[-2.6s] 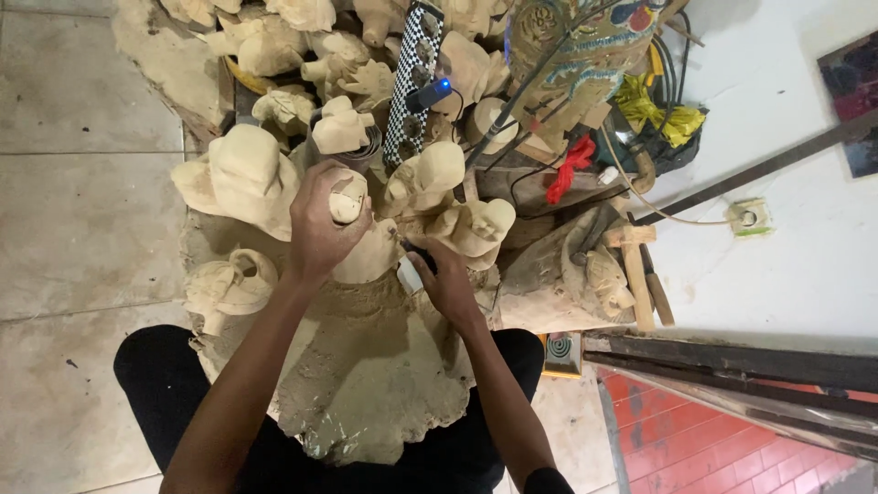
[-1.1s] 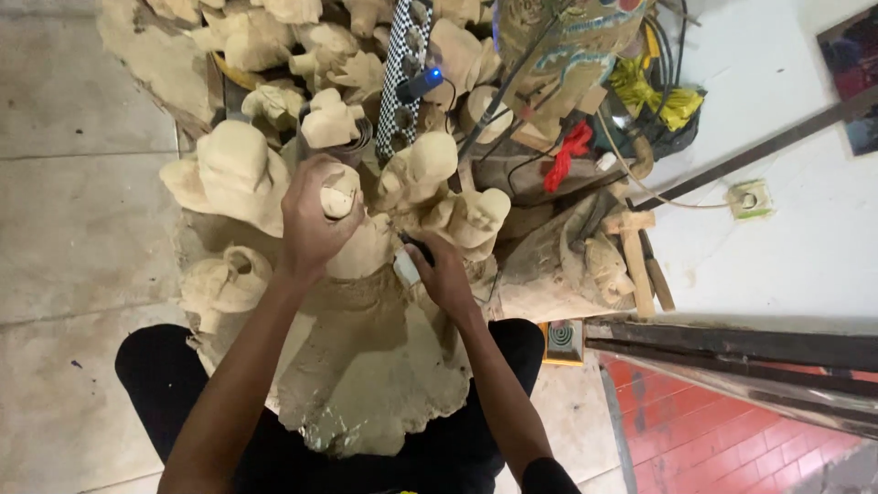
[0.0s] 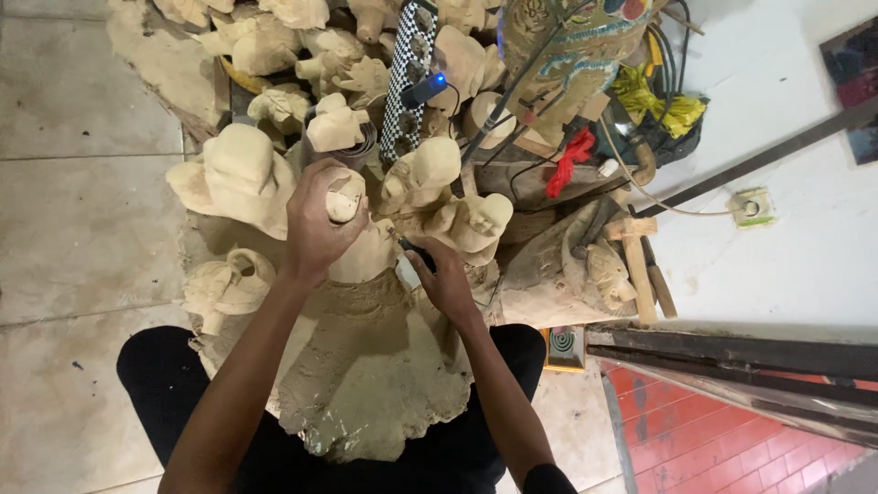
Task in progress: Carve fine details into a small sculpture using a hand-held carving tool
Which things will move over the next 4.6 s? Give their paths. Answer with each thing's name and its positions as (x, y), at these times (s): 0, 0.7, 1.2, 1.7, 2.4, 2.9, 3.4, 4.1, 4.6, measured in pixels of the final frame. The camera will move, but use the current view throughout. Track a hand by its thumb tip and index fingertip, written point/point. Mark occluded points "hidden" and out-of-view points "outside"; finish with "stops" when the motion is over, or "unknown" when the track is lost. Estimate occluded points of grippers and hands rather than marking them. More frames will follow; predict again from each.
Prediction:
left hand: (362, 198)/(344, 174) (359, 198)/(344, 170) (349, 192)/(334, 163) (348, 191)/(331, 162) (346, 190)/(327, 163) stops
right hand: (406, 247)/(407, 238) (403, 250)/(403, 241) (398, 256)/(395, 249) (397, 258)/(392, 249) (405, 247)/(403, 238) stops

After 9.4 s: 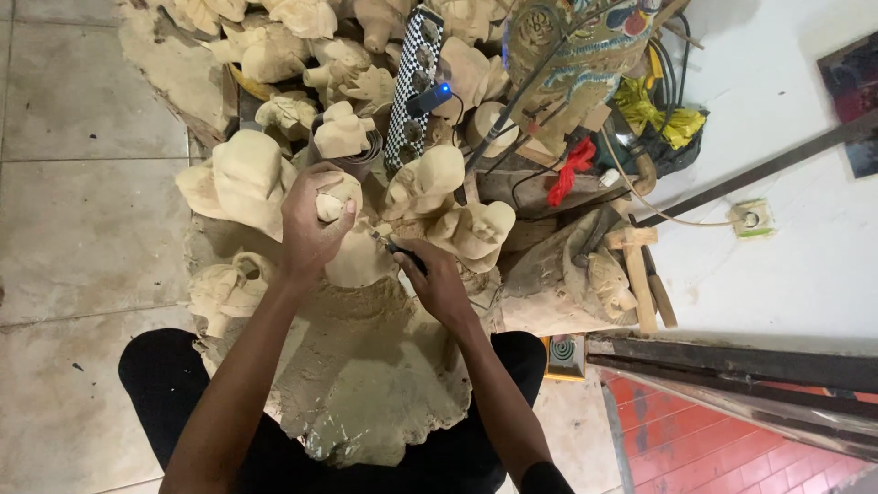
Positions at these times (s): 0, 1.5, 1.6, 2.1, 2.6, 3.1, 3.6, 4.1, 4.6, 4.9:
black rotary carving tool: (409, 255) (406, 261) (404, 263) (402, 259) (408, 256) (410, 248) (422, 235) stops
left hand: (351, 196)/(340, 174) (351, 195)/(338, 173) (352, 197)/(338, 175) (350, 192)/(334, 169) (349, 192)/(333, 169) (351, 193)/(338, 169) (361, 203)/(347, 177) stops
right hand: (396, 249)/(392, 241) (395, 254)/(390, 246) (395, 255)/(390, 249) (390, 252)/(386, 248) (394, 251)/(391, 241) (395, 245)/(396, 235) (401, 236)/(394, 218) (402, 238)/(394, 222) (405, 245)/(400, 232) (407, 241)/(401, 228)

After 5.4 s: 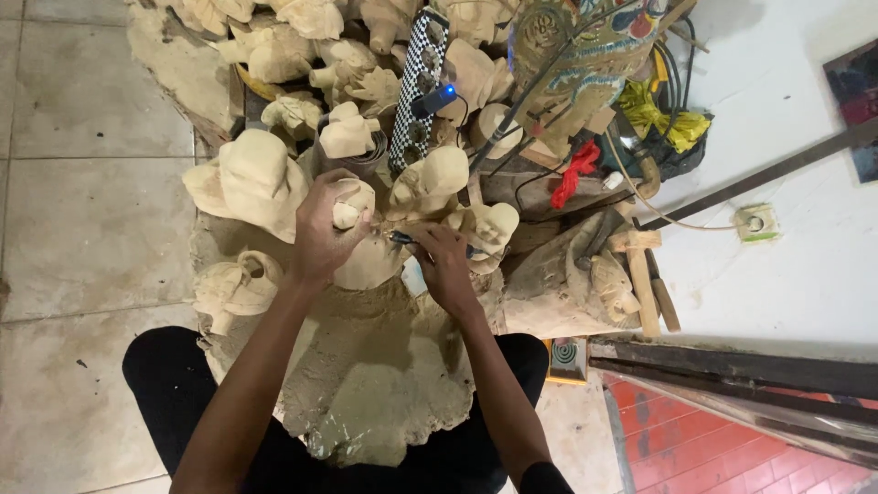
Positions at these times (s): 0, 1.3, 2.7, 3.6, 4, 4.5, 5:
black rotary carving tool: (424, 243) (412, 251) (407, 247) (409, 255) (408, 256) (410, 254) (409, 248)
left hand: (367, 208)/(355, 184) (352, 202)/(341, 181) (348, 201)/(336, 178) stops

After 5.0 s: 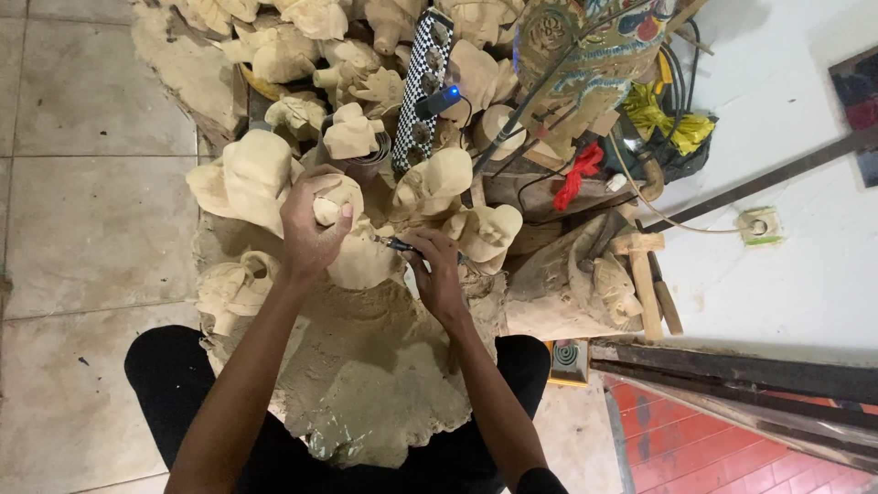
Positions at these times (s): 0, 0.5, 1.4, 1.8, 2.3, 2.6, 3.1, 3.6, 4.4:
pale wooden figurine with round top: (350, 235) (350, 237) (360, 229) (362, 228) (370, 230) (366, 228) stops
left hand: (349, 201)/(338, 179) (348, 205)/(337, 183) (378, 190)/(355, 172) (368, 188)/(353, 171) (377, 193)/(370, 176) (371, 191)/(366, 174) (367, 182)/(365, 169) stops
right hand: (408, 248)/(401, 240) (407, 250)/(401, 238) (415, 243)/(413, 233) (421, 233)/(416, 225) (416, 236)/(413, 227) (420, 235)/(413, 223) (413, 234)/(410, 225) stops

